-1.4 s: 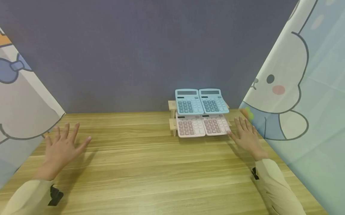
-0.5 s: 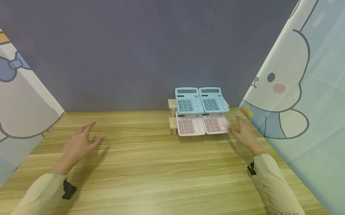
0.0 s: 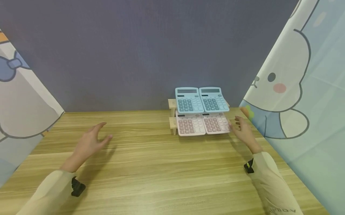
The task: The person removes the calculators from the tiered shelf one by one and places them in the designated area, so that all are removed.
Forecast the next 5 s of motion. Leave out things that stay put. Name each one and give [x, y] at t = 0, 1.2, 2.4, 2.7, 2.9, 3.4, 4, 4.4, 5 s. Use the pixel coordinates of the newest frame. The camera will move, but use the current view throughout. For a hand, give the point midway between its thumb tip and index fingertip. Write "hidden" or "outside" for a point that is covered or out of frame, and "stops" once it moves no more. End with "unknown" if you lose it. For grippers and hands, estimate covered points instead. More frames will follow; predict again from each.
left hand: [104, 131] [137, 134] [156, 124] [160, 123] [162, 123] [165, 123] [169, 123] stops

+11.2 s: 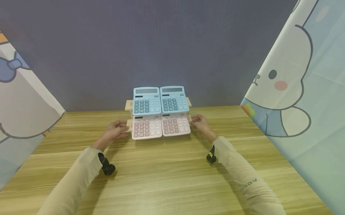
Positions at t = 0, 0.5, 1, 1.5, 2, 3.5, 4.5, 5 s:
light blue calculator: [174, 100] [174, 100] [174, 100] [174, 100] [174, 100] [174, 99] [179, 98] [185, 98]
right hand: [191, 121] [193, 120] [194, 115] [191, 110] [187, 108] [187, 107] [193, 106] [199, 106]

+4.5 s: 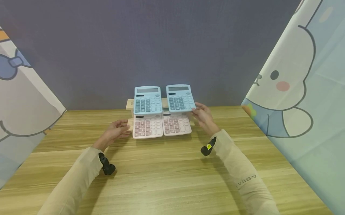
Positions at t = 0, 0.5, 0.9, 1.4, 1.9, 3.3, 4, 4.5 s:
light blue calculator: [181, 98] [186, 98] [193, 98] [199, 98] [204, 100] [205, 112] [205, 115] [205, 116]
right hand: [194, 106] [200, 106] [206, 107] [213, 107] [219, 109] [219, 121] [219, 124] [218, 124]

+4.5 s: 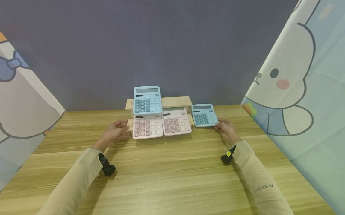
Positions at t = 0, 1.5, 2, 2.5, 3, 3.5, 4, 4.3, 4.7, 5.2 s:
right hand: [218, 123] [219, 125] [219, 125] [220, 125] [220, 121] [214, 117] [204, 117] [197, 117] [190, 116] [179, 117]

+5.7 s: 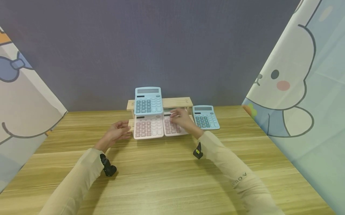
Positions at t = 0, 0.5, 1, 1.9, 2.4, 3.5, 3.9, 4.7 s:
light blue calculator: [149, 101] [149, 101] [149, 101] [148, 101] [149, 101] [150, 99] [151, 99] [162, 100]
right hand: [169, 117] [163, 112] [161, 110] [159, 109] [159, 109] [161, 107] [163, 107] [173, 108]

